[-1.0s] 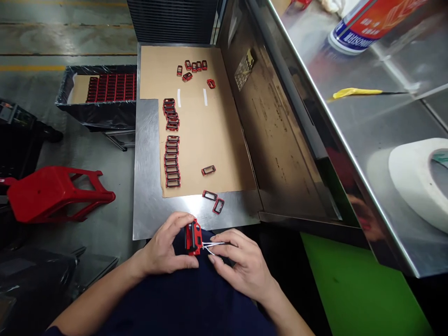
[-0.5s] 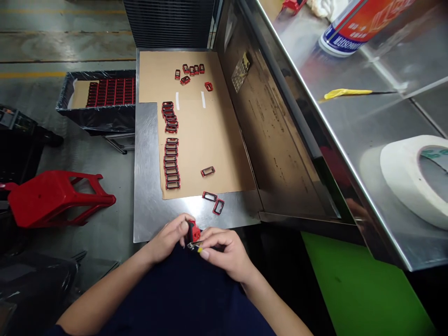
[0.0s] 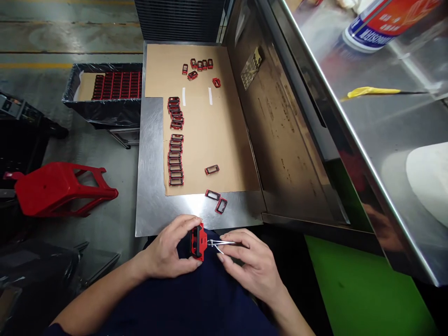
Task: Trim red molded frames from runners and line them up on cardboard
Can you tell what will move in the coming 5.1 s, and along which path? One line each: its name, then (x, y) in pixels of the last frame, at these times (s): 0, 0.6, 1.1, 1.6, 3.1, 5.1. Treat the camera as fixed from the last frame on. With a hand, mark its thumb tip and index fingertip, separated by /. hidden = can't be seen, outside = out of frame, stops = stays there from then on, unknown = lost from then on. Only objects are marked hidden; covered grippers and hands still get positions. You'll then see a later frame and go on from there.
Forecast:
red and black molded frame: (198, 241) (200, 244) (198, 242) (198, 240) (207, 233) (192, 143)
small metal clipper: (219, 244) (216, 250) (213, 252) (208, 251) (222, 243) (210, 218)
left hand: (196, 256)/(204, 220) (199, 259)/(207, 221) (201, 258)/(207, 220) (200, 255)/(205, 217) (203, 248)/(213, 214) (182, 119)/(179, 120)
right hand: (222, 251)/(217, 250) (209, 260)/(206, 259) (209, 260)/(204, 259) (210, 258)/(207, 260) (214, 250)/(213, 249) (210, 218)/(212, 223)

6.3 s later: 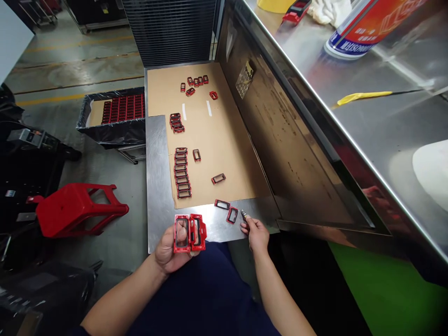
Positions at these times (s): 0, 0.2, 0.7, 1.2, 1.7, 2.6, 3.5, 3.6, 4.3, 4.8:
pair of red and black molded frames: (190, 233) (183, 232) (180, 234) (182, 229) (186, 230) (175, 225) (194, 229) (194, 230) (212, 216) (233, 188)
left hand: (187, 229)/(191, 233) (179, 230)/(184, 231) (177, 233)/(182, 234) (179, 228)/(186, 231) (183, 230)/(188, 236) (167, 223)/(175, 223) (195, 225)/(198, 222) (194, 226)/(198, 221) (209, 212)/(204, 217) (228, 187)/(229, 189)

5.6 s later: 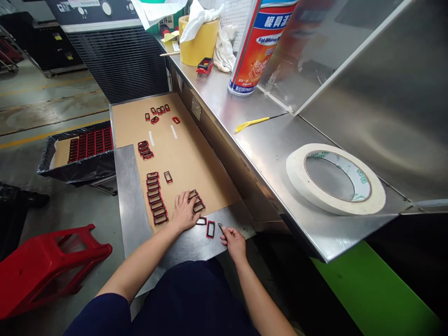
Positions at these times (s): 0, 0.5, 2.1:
red and black molded frame: (201, 221) (201, 218) (201, 205)
left hand: (199, 215)/(198, 201) (202, 220)/(203, 218) (244, 268)/(244, 262)

